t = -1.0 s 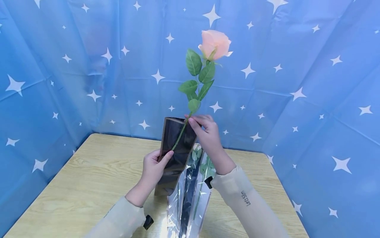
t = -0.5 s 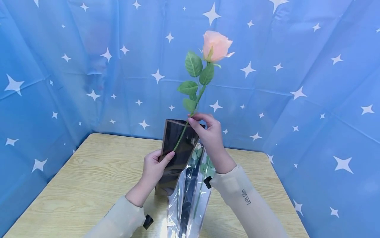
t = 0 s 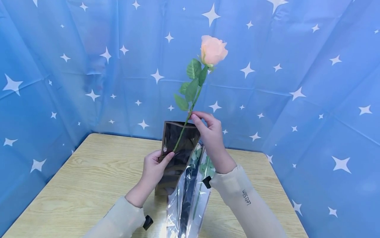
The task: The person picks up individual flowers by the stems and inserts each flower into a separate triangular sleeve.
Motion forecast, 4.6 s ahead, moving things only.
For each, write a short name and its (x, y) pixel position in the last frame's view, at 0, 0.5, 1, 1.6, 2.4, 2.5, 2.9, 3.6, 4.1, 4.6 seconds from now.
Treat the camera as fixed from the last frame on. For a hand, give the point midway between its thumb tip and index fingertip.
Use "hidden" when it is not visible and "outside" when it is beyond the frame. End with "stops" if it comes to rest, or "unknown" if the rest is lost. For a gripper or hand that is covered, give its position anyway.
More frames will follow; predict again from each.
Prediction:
peach rose with leafy stem: (198, 94) (200, 96) (198, 98) (197, 102) (195, 107) (195, 107) (195, 110) (197, 114) (201, 115) (201, 114)
left hand: (178, 154) (179, 154) (179, 154) (178, 155) (180, 157) (180, 157) (180, 157) (179, 159) (179, 160) (179, 165)
right hand: (196, 115) (197, 115) (195, 117) (204, 105) (201, 109) (200, 110) stops

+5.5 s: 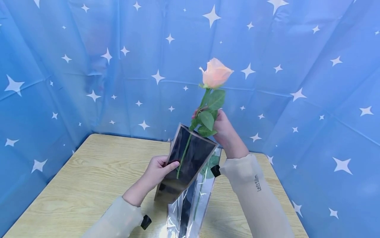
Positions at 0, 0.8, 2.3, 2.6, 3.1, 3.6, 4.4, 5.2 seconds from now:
peach rose with leafy stem: (201, 116) (194, 121) (193, 131) (192, 133) (190, 136) (189, 141) (188, 142) (186, 142)
black triangular flower sleeve: (184, 161) (181, 160) (180, 160) (180, 159) (180, 160) (179, 161) stops
left hand: (182, 167) (182, 160) (182, 160) (182, 160) stops
right hand: (201, 114) (198, 118) (204, 113) (202, 117) (202, 116) (200, 120) (202, 121) (216, 110)

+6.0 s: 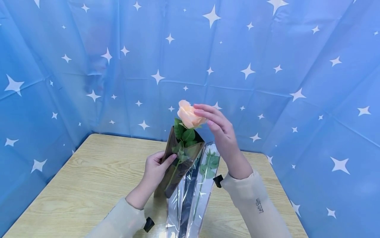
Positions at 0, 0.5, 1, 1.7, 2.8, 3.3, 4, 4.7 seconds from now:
peach rose with leafy stem: (184, 146) (185, 146) (186, 147) (181, 148) (176, 152) (177, 153) (176, 155) (176, 157)
right hand: (206, 117) (200, 118) (202, 113) (199, 116) (190, 125) (188, 124) (186, 126) (187, 127)

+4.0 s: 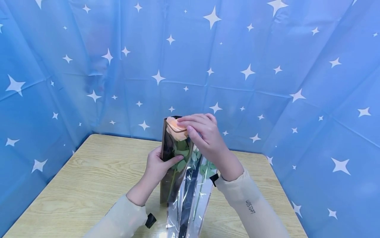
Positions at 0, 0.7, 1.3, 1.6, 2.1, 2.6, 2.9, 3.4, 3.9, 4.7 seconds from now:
peach rose with leafy stem: (177, 155) (177, 157) (176, 158) (176, 158) (177, 159) (179, 158) (181, 154) (184, 142) (177, 147) (167, 154)
black triangular flower sleeve: (175, 163) (175, 163) (174, 163) (175, 163) (177, 165) (178, 164) (181, 160) (183, 151) (177, 164) (167, 171)
left hand: (184, 151) (184, 151) (183, 150) (183, 151) (183, 152) (177, 148) (178, 155) (181, 181) (177, 187) (172, 188)
right hand: (187, 127) (187, 127) (201, 123) (197, 140) (198, 142) (199, 141) (202, 136) (204, 121) (194, 124) (181, 147)

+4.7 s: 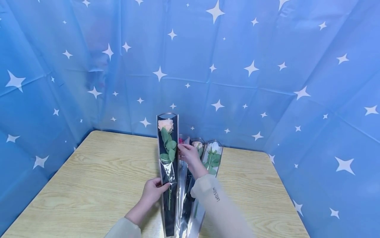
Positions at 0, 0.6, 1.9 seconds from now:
right hand: (183, 145) (178, 160) unknown

